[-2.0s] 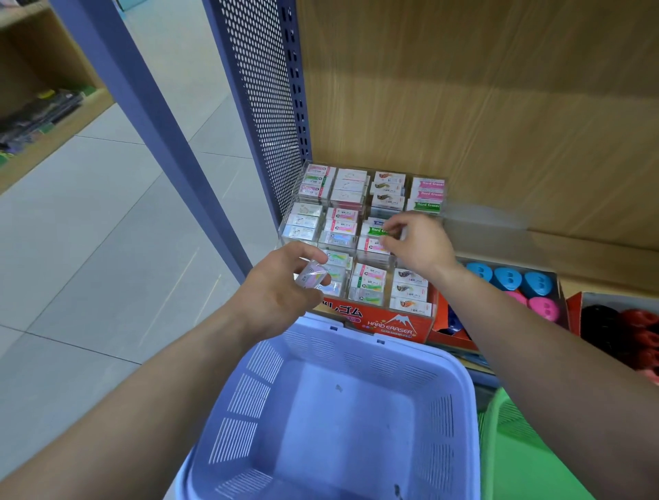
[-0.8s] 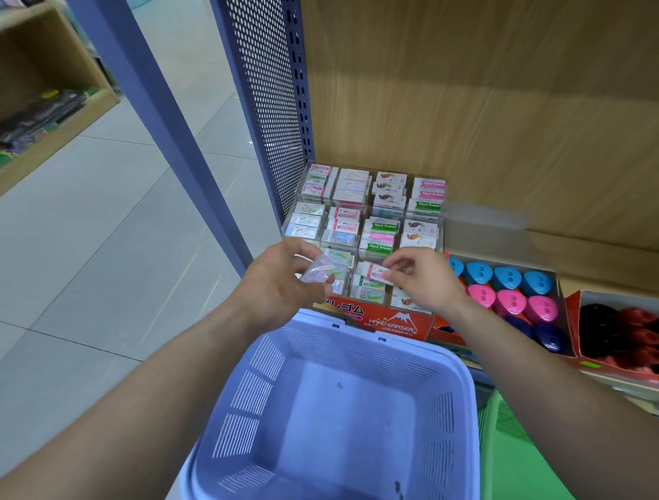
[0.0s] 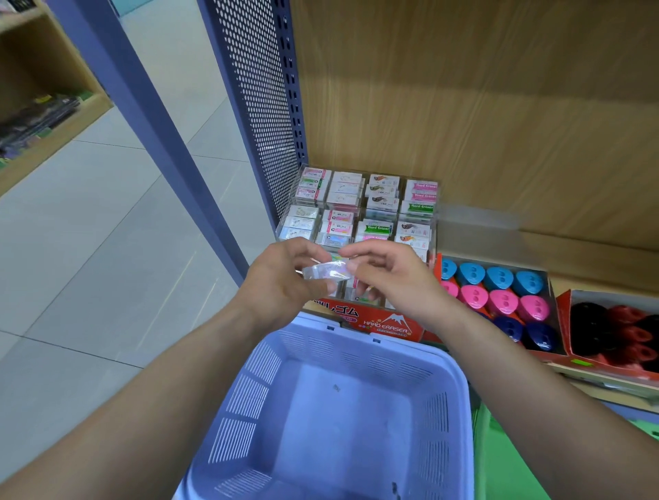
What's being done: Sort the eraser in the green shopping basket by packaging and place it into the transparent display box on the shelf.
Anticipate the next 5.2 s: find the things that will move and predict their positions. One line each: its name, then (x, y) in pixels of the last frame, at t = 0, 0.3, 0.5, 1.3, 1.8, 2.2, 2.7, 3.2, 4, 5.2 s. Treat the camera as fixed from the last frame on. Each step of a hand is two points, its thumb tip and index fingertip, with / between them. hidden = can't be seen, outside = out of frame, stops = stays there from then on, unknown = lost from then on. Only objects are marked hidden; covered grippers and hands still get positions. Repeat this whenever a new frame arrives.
pale lilac wrapped eraser: (327, 270) (343, 265) (358, 267) (368, 272) (368, 272) (368, 272) (368, 272) (368, 272) hidden hidden
eraser with green band: (378, 228) (378, 228) (378, 228) (378, 228) (376, 229) (374, 243) (375, 239) (368, 246) (413, 271) (413, 271)
left hand: (336, 285)/(330, 264) (337, 282)/(339, 258) (339, 283)/(339, 256) (336, 282)/(331, 268) (339, 284)/(333, 271) (348, 286)/(341, 274) (340, 284)/(336, 274) (339, 277)/(335, 268) outside outside
right hand: (350, 265)/(340, 254) (361, 267)/(351, 254) (371, 270)/(369, 261) (380, 266)/(378, 253) (374, 242)/(372, 212) (371, 259)/(368, 234) (374, 254)/(374, 222) (373, 241)/(368, 236) outside/(623, 498) outside

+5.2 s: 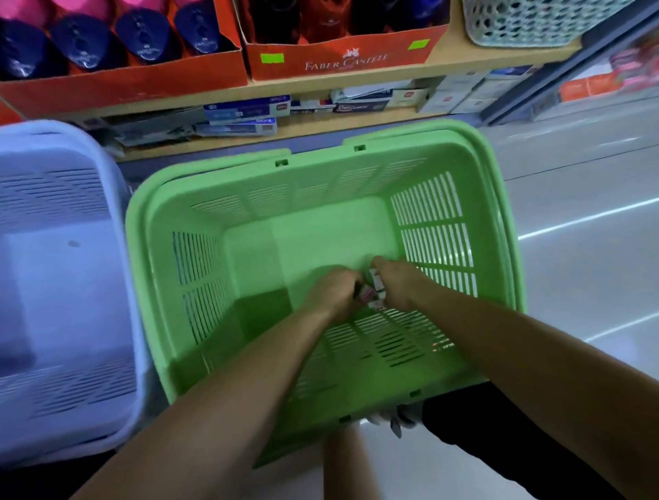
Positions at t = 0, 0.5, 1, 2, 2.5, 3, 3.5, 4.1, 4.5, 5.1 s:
eraser with pink band: (364, 294) (342, 275) (345, 256) (199, 352) outside (77, 323) (20, 274) outside hidden hidden
eraser with pink band: hidden hidden hidden (299, 315) (159, 333) (156, 265) (128, 282) outside hidden hidden
white eraser with green label: (377, 282) (376, 284) (374, 286) (388, 245) (224, 250) (251, 207) (252, 219) (158, 218) outside outside
plain white wrapped eraser: hidden (374, 303) (372, 303) (327, 289) (111, 291) hidden hidden hidden hidden hidden
left hand: (367, 297)/(359, 299) (347, 280)/(340, 274) (348, 264)/(345, 252) (251, 307)/(258, 258) (108, 300)/(120, 258) (144, 234)/(142, 218) (154, 219)/(156, 196) (57, 246)/outside unknown
right hand: (372, 309)/(373, 271) (379, 307)/(370, 278) (381, 314)/(366, 288) (299, 375)/(346, 285) (134, 325)/(160, 294) (218, 221)/(204, 198) (237, 258)/(214, 200) (149, 247)/(127, 218) outside outside

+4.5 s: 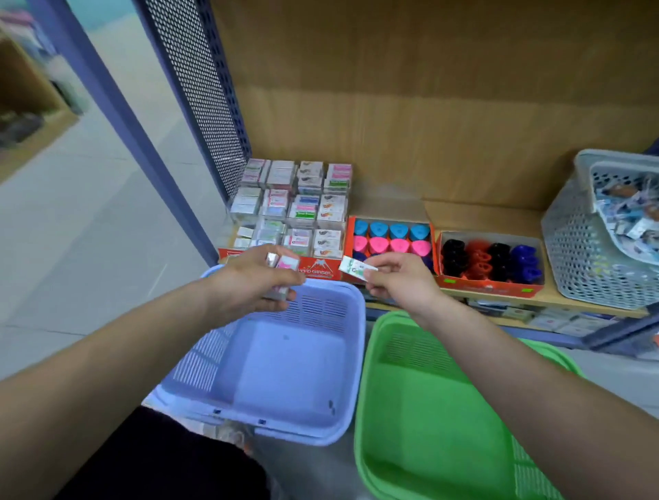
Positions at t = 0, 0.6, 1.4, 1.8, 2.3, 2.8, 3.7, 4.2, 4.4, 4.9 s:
eraser with pink band: (273, 264) (231, 238) (237, 235) (239, 242) hidden hidden (251, 232) (244, 245) (223, 254) (192, 245)
eraser with pink band: (287, 266) (258, 246) (293, 242) (334, 240) (308, 208) stops
white eraser with green label: (357, 269) (303, 226) (300, 228) stops
plain white wrapped eraser: hidden (243, 242) (254, 237) (255, 245) (257, 225) (258, 219) (311, 242) (320, 225) (290, 216) (240, 242)
left hand: (308, 278)/(300, 262) (259, 243)/(251, 227) (268, 243)/(261, 226) (263, 251)/(254, 236) (259, 230)/(252, 218) (258, 229)/(253, 213) (265, 239)/(261, 227) (254, 251)/(248, 243) (228, 260)/(232, 254) (191, 252)/(192, 243)
right hand: (366, 278)/(365, 270) (302, 224)/(310, 224) (279, 230)/(274, 225) (317, 232)/(322, 229) (307, 199)/(306, 197) (293, 194)/(288, 189) (314, 239)/(316, 235) (326, 229)/(323, 219) (296, 221)/(294, 211) (238, 235)/(239, 236)

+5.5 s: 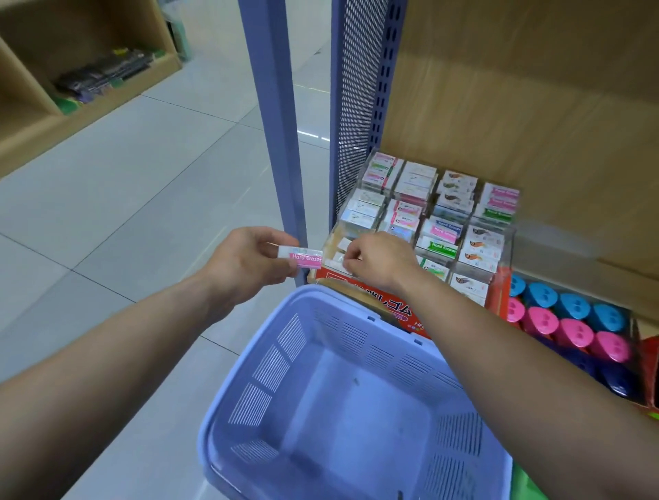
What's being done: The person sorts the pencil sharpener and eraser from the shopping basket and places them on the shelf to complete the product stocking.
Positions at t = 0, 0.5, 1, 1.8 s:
eraser with pink band: (302, 258) (356, 249) (452, 217) (458, 226)
left hand: (293, 264)/(296, 250) (349, 254)/(348, 244) (446, 219)/(447, 209) (447, 258)/(449, 221)
right hand: (346, 258)/(345, 263) (437, 257)/(441, 223) (477, 272)/(485, 236) (473, 280)/(488, 236)

